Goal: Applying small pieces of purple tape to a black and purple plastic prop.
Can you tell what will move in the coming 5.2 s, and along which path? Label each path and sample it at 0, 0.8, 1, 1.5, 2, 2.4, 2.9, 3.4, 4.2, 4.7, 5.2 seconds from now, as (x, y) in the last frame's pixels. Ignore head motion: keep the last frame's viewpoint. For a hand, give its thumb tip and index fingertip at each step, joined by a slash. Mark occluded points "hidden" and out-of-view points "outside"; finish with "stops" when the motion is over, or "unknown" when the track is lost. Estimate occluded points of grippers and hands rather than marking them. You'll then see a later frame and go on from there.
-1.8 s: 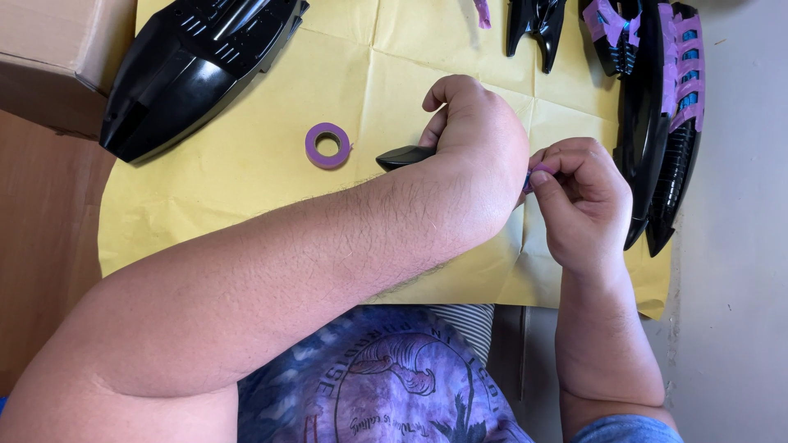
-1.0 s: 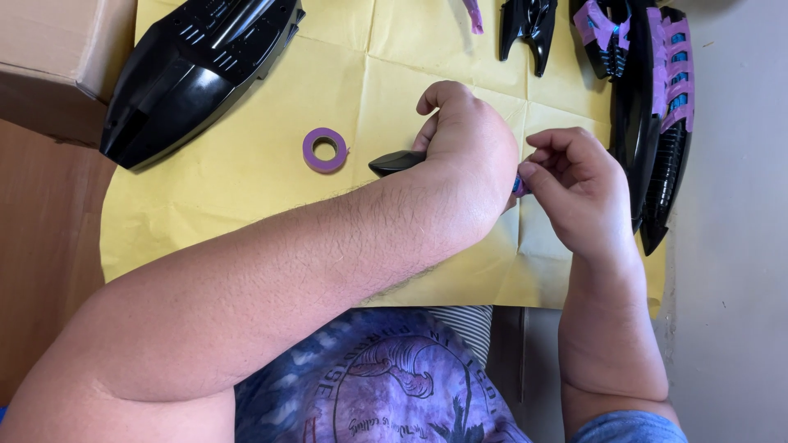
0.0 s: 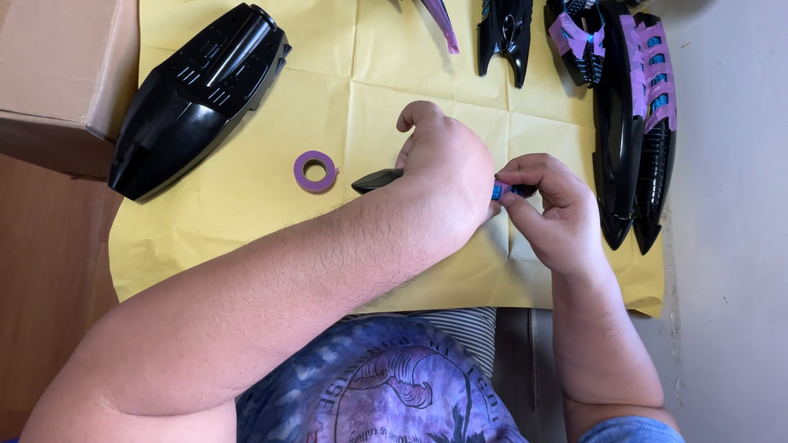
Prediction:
black pronged plastic prop with blue details and purple tape: (387, 180) (392, 181) (393, 184) (477, 184) (457, 181) (454, 174) (462, 187) (462, 190) (443, 167) (393, 171) (398, 121)
left hand: (492, 194)/(436, 181) (483, 194)/(437, 187) (470, 196)/(446, 178) (482, 187)/(432, 175) (470, 214)/(412, 167) (462, 213)/(410, 170) (468, 214)/(426, 182) (451, 187)/(430, 173) (413, 160)/(417, 173) (370, 224)/(396, 192) (308, 189)/(313, 162)
right hand: (505, 192)/(502, 178) (501, 195)/(498, 190) (501, 190)/(497, 191) (490, 190)/(496, 174) (478, 186)/(486, 164) (479, 171)/(485, 157) (480, 197)/(492, 174) (479, 195)/(490, 177) (529, 147)/(525, 126) (500, 196)/(505, 168) (514, 193)/(513, 175)

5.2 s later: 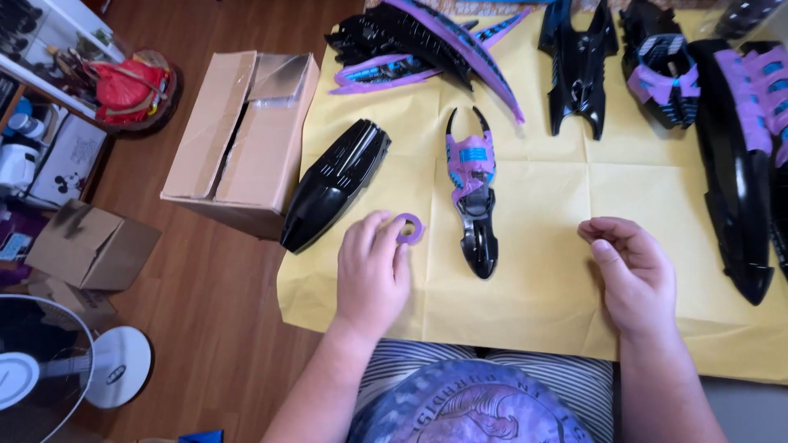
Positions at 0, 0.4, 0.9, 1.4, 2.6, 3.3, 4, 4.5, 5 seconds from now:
black pronged plastic prop with blue details and purple tape: (473, 187) (473, 187) (473, 187) (473, 187) (473, 187) (473, 187) (482, 177) (494, 223) (499, 224)
roll of purple tape: (408, 229) (467, 246) (471, 238) (475, 263) hidden hidden (395, 214) stops
small piece of purple tape: hidden hidden (516, 255) hidden hidden (612, 214) (601, 213) (574, 210) (560, 225)
left hand: (399, 244)/(402, 224) (466, 258)/(462, 255) (492, 243)/(472, 242) (501, 266)/(463, 280) (435, 247)/(438, 260) (449, 220)/(437, 195) (474, 205)/(456, 142) (493, 251)/(474, 192) (496, 255)/(482, 198)
right hand: (598, 242)/(595, 224) (532, 267)/(534, 243) (543, 257)/(539, 262) (534, 275)/(535, 237) (491, 345)/(489, 338) (597, 239)/(626, 201) (587, 236)/(610, 199) (537, 242)/(584, 191) (531, 249)/(567, 210)

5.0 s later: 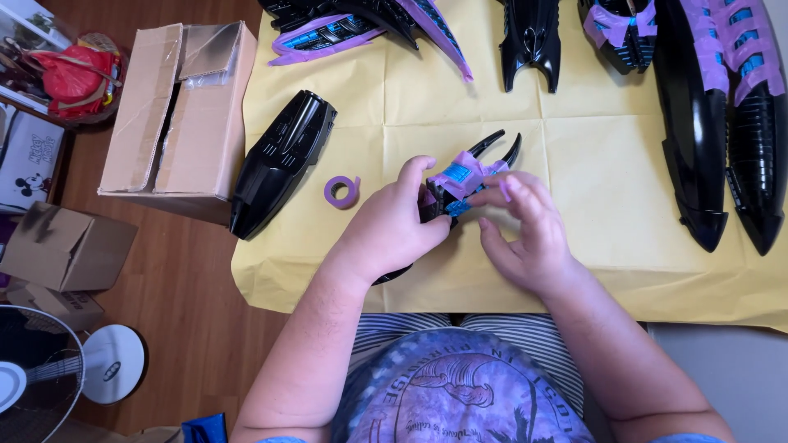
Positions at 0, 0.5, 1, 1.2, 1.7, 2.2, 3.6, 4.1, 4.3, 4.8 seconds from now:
black pronged plastic prop with blue details and purple tape: (446, 192) (450, 198) (450, 199) (450, 198) (467, 194) (471, 195) (426, 209) (426, 201) (427, 198) (422, 195)
small piece of purple tape: (505, 188) (526, 168) (530, 168) (527, 167) (527, 169) (526, 171) (514, 161) (495, 190) (484, 189) (444, 181)
left hand: (443, 224)/(428, 166) (430, 213)/(438, 170) (429, 193)/(435, 202) (427, 190)/(433, 200) (449, 186)/(446, 201) (442, 184)/(440, 200) (441, 305)/(443, 291) (413, 247)/(392, 195) (400, 235)/(392, 193) (398, 231)/(388, 203)
right hand: (482, 215)/(506, 171) (482, 206)/(533, 154) (483, 205)/(539, 152) (484, 204)/(538, 152) (481, 205)/(533, 154) (481, 207)/(531, 156) (488, 204)/(514, 158) (496, 194)/(497, 184) (488, 194)/(484, 183) (448, 176)/(447, 175)

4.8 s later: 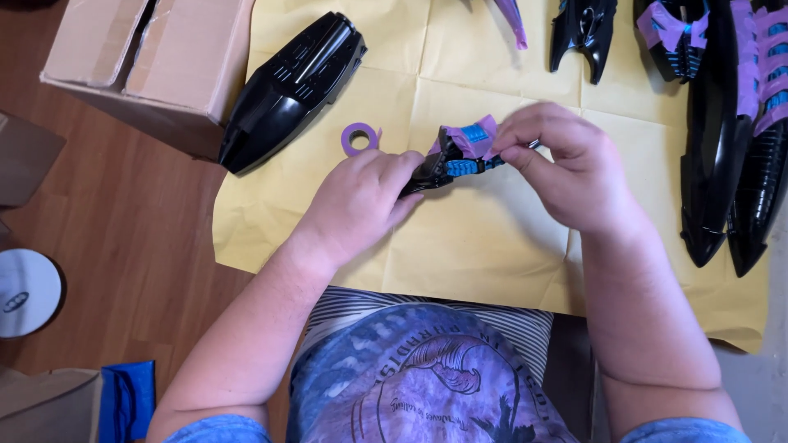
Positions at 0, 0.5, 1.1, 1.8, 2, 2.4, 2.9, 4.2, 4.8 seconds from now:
small piece of purple tape: (491, 150) (451, 155) (446, 163) (446, 163) (446, 164) (445, 163) (447, 159) (468, 157) (462, 161)
left hand: (416, 196)/(414, 163) (422, 190)/(412, 171) (413, 185)/(432, 156) (411, 186)/(429, 157) (404, 184)/(431, 157) (405, 181)/(427, 162) (399, 177)/(437, 168) (406, 183)/(432, 160) (406, 184)/(434, 161)
right hand: (496, 146)/(497, 145) (465, 147)/(447, 115) (461, 157)/(452, 123) (471, 155)/(450, 132) (463, 156)/(450, 133) (464, 159)/(454, 133) (471, 158)/(460, 130) (493, 155)/(495, 147) (486, 151)/(491, 161)

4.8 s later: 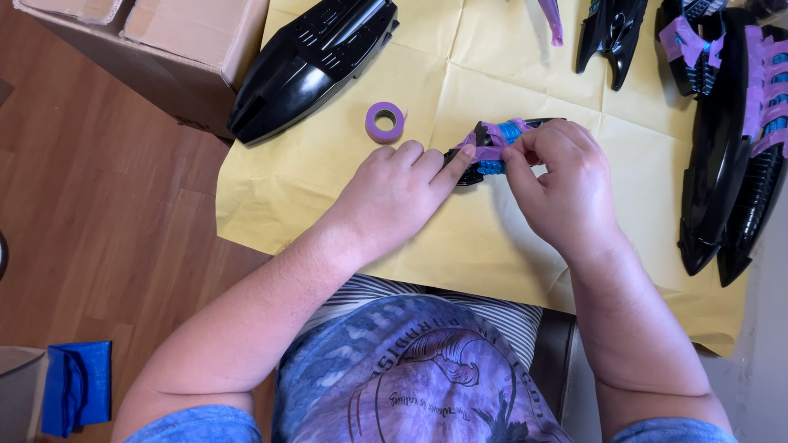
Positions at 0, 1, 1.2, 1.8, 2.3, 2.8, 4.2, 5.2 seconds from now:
left hand: (432, 172)/(465, 151) (434, 173)/(492, 152) (435, 175)/(493, 153) (436, 177)/(492, 153) (443, 179)/(492, 152) (442, 178)/(495, 153) (437, 172)/(471, 160) (443, 171)/(463, 163)
right hand: (515, 146)/(520, 157) (515, 146)/(520, 158) (514, 145)/(521, 158) (512, 144)/(520, 158) (508, 144)/(521, 154) (521, 143)/(524, 136) (520, 160)/(519, 151) (510, 148)/(520, 146)

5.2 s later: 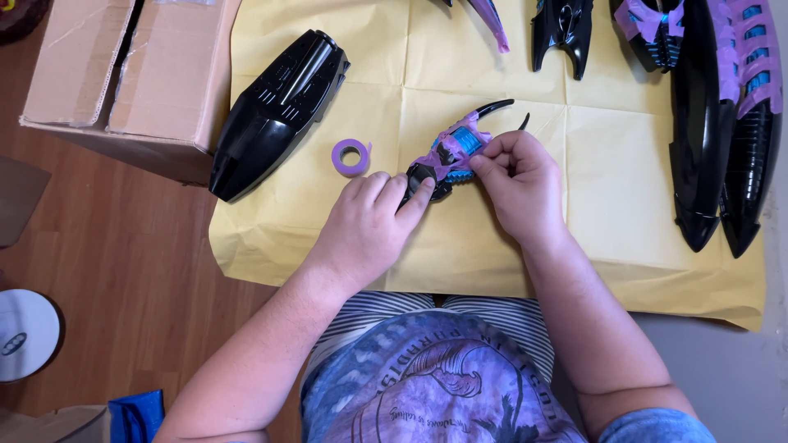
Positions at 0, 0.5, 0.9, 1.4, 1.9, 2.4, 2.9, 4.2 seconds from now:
roll of purple tape: (350, 158) (350, 158) (352, 155) (429, 279) (468, 270) (399, 225) (349, 163) (349, 163)
small piece of purple tape: (459, 161) (467, 176) (462, 174) (462, 174) (462, 174) (462, 174) hidden hidden
small piece of purple tape: hidden hidden hidden hidden hidden hidden (518, 215) (446, 172)
left hand: (407, 197)/(427, 186) (417, 214)/(414, 181) (351, 176)/(349, 163) (446, 296)/(424, 295) (484, 284)/(458, 293) (409, 222)/(402, 234) (436, 209)/(429, 151) (434, 187)/(420, 170)
right hand: (479, 160)/(488, 156) (498, 156)/(505, 147) (513, 152)/(518, 147) (446, 275)/(456, 277) (486, 288)/(496, 258) (501, 337)/(504, 357) (516, 217)/(531, 181) (467, 166)/(461, 140)

